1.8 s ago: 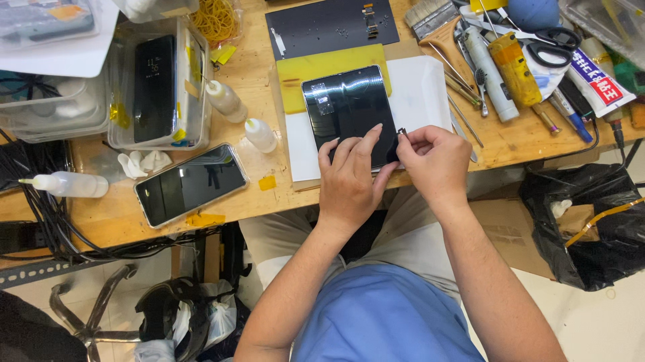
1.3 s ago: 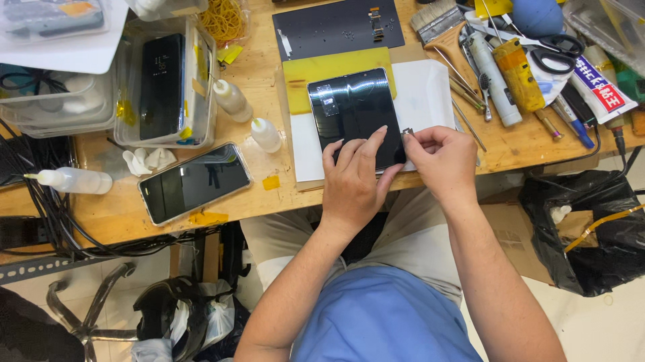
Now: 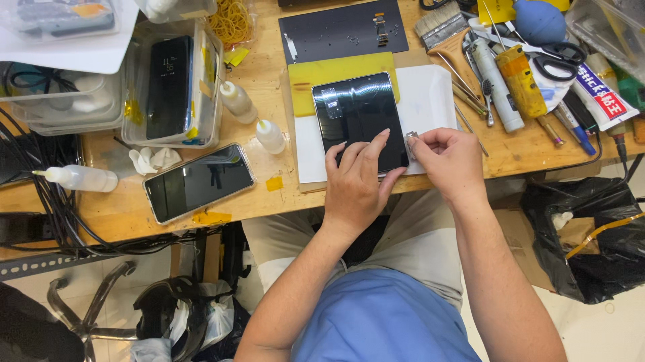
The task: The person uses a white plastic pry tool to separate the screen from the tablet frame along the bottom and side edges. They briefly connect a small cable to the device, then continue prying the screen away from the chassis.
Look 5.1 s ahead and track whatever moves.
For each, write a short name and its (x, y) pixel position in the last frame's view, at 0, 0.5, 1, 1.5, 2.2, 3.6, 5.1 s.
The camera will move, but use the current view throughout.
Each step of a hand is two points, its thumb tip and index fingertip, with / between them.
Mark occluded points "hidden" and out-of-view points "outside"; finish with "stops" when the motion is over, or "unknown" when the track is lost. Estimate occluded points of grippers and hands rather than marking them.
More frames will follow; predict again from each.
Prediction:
black foldable tablet: (360, 124) (360, 124) (360, 124) (360, 124) (360, 124) (378, 95) (370, 117)
small dark cable piece: (411, 137) (411, 139) (409, 140) (440, 25) hidden hidden hidden
thin white pry tool: (469, 141) (469, 141) (469, 141) (469, 141) (469, 141) (534, 138) (373, 205)
left hand: (402, 167)/(385, 132) (401, 167)/(384, 132) (401, 168)/(384, 133) (409, 166)/(388, 129) (413, 171)/(394, 143) (342, 82)/(346, 63) (314, 160)/(316, 126)
right hand: (413, 141)/(413, 142) (410, 145)/(412, 145) (408, 147)/(412, 149) (449, 24)/(452, 14) outside (571, 143)/(557, 140) (357, 188)/(355, 185)

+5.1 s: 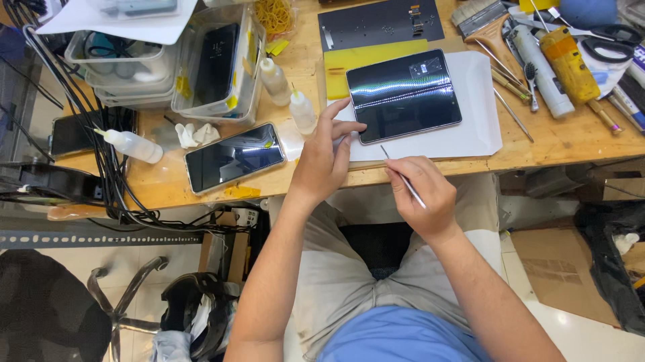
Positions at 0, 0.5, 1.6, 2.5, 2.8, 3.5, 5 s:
thin white pry tool: (404, 179) (395, 184) (390, 178) (372, 189) (378, 182) (377, 183) (385, 184)
small white squeeze bottle with yellow nozzle: (302, 113) (302, 113) (302, 113) (302, 113) (302, 113) (302, 113) (325, 142)
left hand: (345, 138)/(349, 100) (344, 137)/(346, 99) (345, 137)/(346, 100) (345, 138)/(345, 99) (344, 138)/(346, 98) (344, 137)/(346, 97) (326, 148)/(333, 129)
right hand: (387, 164)/(386, 161) (384, 171)/(378, 169) (379, 168)/(374, 164) (369, 174)/(360, 165) (370, 168)/(362, 160) stops

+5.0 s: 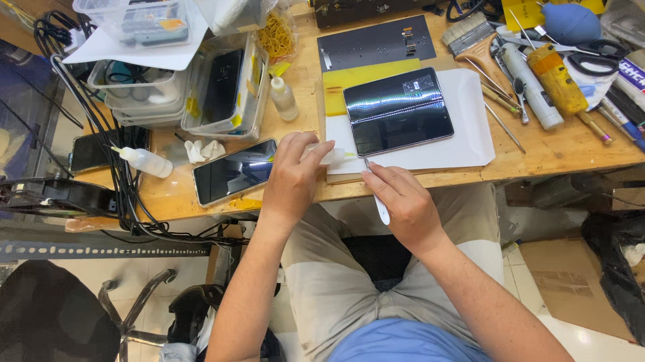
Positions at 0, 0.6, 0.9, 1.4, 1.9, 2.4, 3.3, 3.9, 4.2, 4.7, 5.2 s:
small white squeeze bottle with yellow nozzle: (324, 156) (316, 143) (300, 131) stops
left hand: (325, 161)/(331, 143) (326, 149)/(317, 125) (316, 133)/(291, 117) (326, 161)/(314, 147) (344, 144)/(339, 113) stops

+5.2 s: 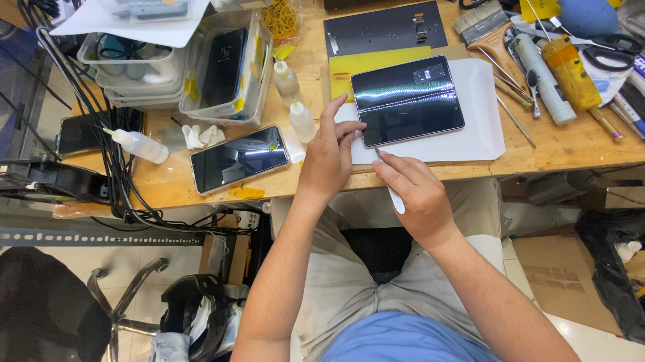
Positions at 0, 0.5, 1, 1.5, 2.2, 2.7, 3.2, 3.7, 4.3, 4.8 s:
thin white pry tool: (390, 184) (388, 182) (382, 187) (383, 186) (376, 191) (382, 189) stops

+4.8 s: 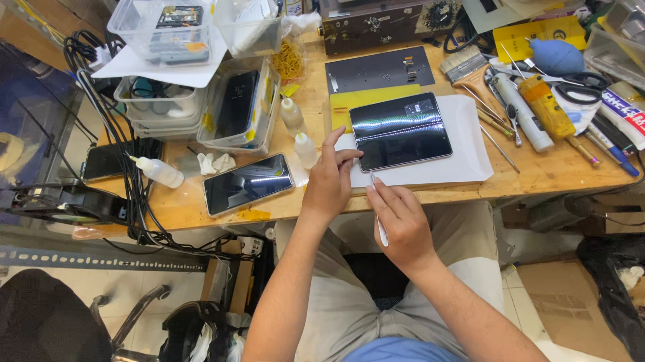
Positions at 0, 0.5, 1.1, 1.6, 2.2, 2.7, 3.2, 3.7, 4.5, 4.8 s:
right hand: (378, 201)/(367, 187) (379, 200)/(367, 187) (378, 202)/(368, 187) (380, 203)/(367, 188) (379, 201)/(367, 189) (375, 194)/(366, 183) (378, 189)/(366, 181) (369, 203)/(363, 191) (369, 200)/(364, 186) (364, 202)/(364, 187)

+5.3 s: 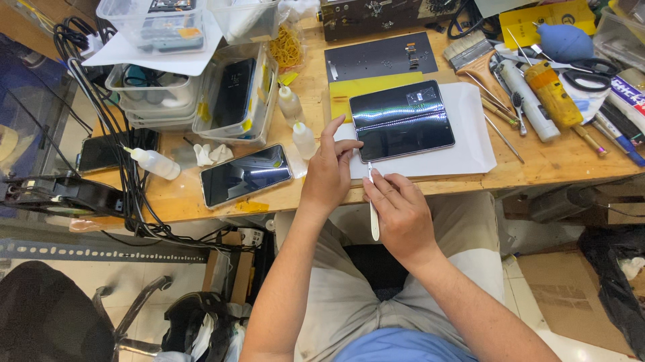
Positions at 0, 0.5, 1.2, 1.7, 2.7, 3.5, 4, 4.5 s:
small white squeeze bottle with yellow nozzle: (303, 141) (303, 141) (305, 140) (337, 176) (337, 171) (310, 134) stops
left hand: (349, 152)/(344, 117) (339, 152)/(339, 132) (320, 141)/(298, 124) (347, 187)/(340, 160) (341, 179)/(341, 157) (328, 137)/(305, 119) (351, 155)/(353, 131) (348, 151)/(348, 122)

